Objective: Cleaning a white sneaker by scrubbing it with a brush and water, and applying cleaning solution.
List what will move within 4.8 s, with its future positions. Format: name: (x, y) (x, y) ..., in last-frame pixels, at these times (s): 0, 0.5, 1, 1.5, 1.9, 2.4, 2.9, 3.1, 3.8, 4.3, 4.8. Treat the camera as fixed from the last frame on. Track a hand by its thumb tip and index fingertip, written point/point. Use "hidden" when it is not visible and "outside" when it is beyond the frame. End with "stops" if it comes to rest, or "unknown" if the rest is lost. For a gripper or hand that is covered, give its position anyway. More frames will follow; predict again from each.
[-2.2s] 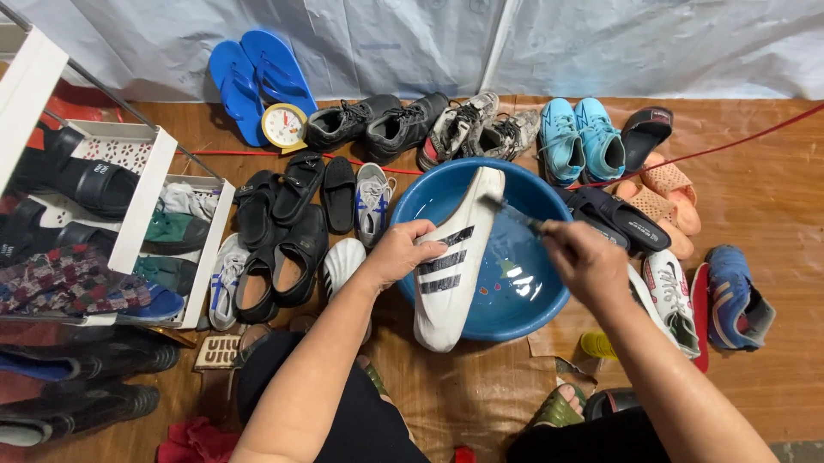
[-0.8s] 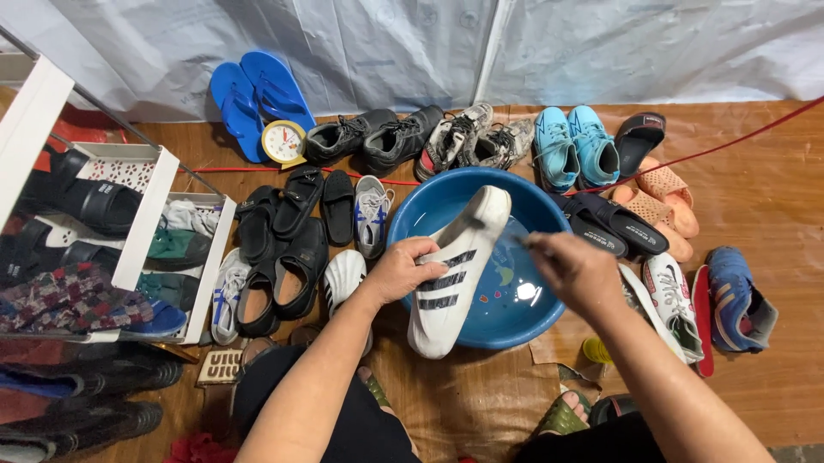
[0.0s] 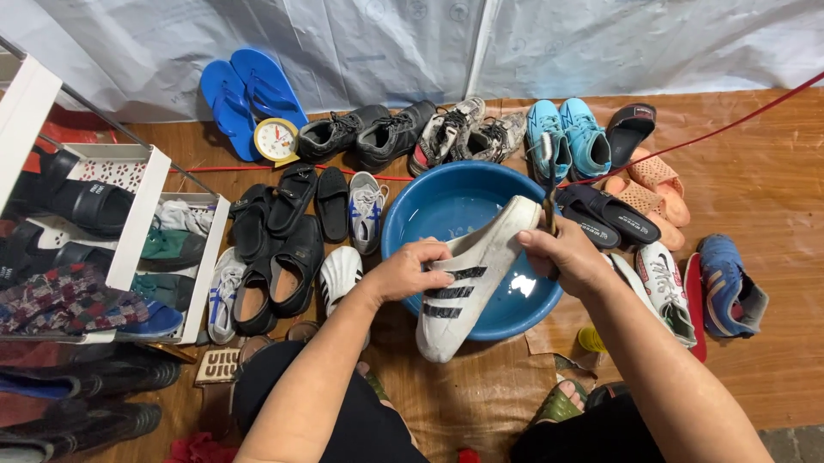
white slip-on sneaker with black stripes: (474, 278) (469, 242) (448, 230) (445, 223) (443, 227) (441, 226) (446, 224) (443, 222) (474, 234) (483, 246) (445, 204)
dark scrubbing toothbrush: (551, 186) (529, 196) (506, 206) (470, 239) (475, 237) (493, 210) (482, 227) (480, 224) (525, 207) (497, 219) (485, 229)
left hand: (457, 285)/(447, 274) (475, 266)/(462, 224) (449, 255)/(438, 221) (446, 252)/(435, 220) (446, 254)/(431, 224) (446, 253)/(430, 223) (449, 252)/(434, 227) (452, 255)/(432, 226) (472, 275)/(452, 240) (474, 278)/(464, 242) (443, 246)/(433, 223)
right hand: (516, 234)/(525, 232) (510, 237)/(544, 204) (537, 237)/(513, 212) (517, 256)/(488, 235) (523, 255)/(491, 233) (527, 246)/(501, 219) (524, 249)/(497, 223) (522, 249)/(495, 226) (523, 259)/(520, 190) (497, 275)/(497, 226) (510, 259)/(493, 230)

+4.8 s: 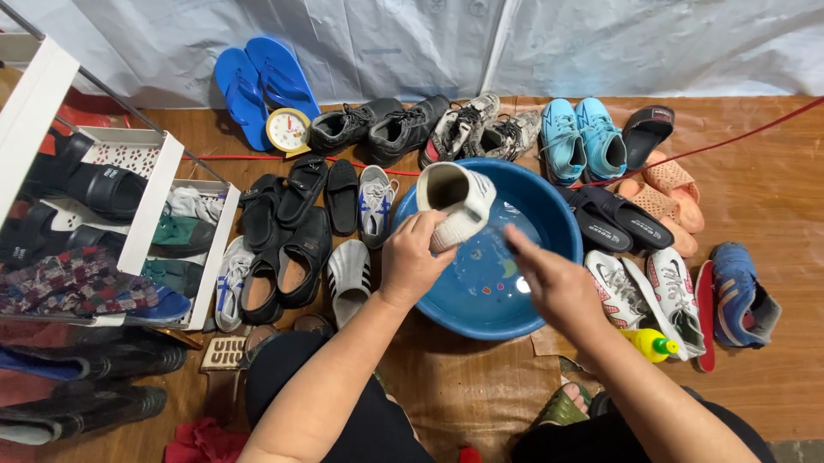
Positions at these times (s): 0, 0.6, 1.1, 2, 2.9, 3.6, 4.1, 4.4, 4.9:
white slip-on sneaker with black stripes: (457, 203) (467, 193) (472, 195) (462, 196) (463, 194) (457, 195) (428, 207) (446, 210) (473, 203)
dark scrubbing toothbrush: (497, 229) (494, 226) (515, 205) (490, 227) (474, 240) (529, 239) (520, 233) (479, 235) (519, 216)
left hand: (454, 246)/(444, 222) (453, 245)/(446, 222) (453, 249)/(445, 222) (448, 246)/(445, 221) (458, 240)/(439, 220) (449, 236)/(428, 216) (439, 235)/(423, 215) (457, 242)/(442, 221) (462, 248)/(451, 222)
right hand: (521, 260)/(506, 230) (523, 254)/(515, 223) (535, 242)/(529, 210) (516, 254)/(500, 226) (498, 263)/(485, 235) (542, 264)/(538, 254) (536, 266)/(532, 250) (519, 266)/(493, 239) (536, 262)/(523, 228)

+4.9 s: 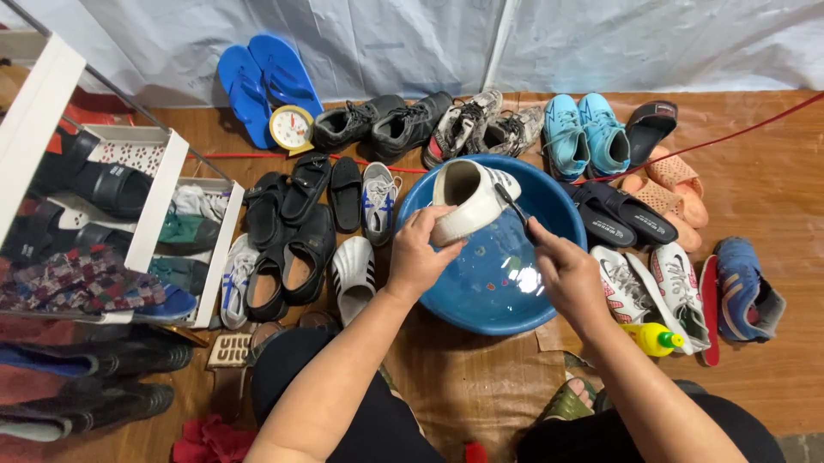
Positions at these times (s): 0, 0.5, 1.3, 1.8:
white slip-on sneaker with black stripes: (471, 198) (480, 197) (477, 193) (486, 191)
dark scrubbing toothbrush: (518, 210) (502, 227) (532, 205) (530, 214)
right hand: (535, 255)/(522, 222) (532, 263)/(519, 231) (548, 250)/(541, 217) (549, 256)/(544, 219)

